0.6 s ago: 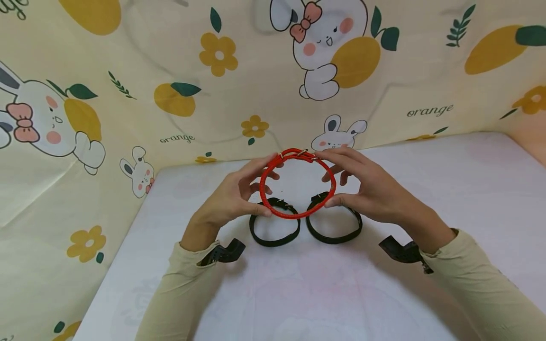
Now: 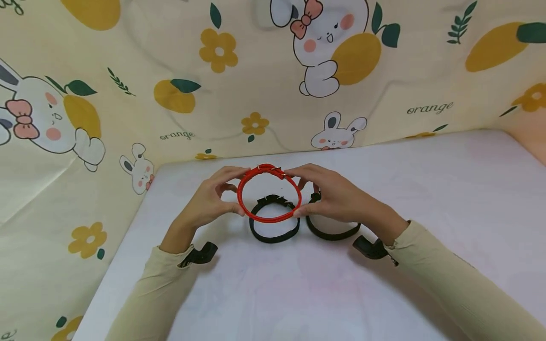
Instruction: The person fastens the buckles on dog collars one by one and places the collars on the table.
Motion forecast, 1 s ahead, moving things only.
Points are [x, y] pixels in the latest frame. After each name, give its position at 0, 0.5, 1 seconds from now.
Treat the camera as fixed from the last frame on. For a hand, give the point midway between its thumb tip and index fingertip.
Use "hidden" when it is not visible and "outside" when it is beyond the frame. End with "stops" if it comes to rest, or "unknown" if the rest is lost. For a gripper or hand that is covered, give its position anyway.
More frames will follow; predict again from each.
red dog collar: [270, 194] [268, 183] [284, 176]
left hand: [256, 191] [256, 181] [272, 173]
right hand: [293, 194] [289, 182] [303, 173]

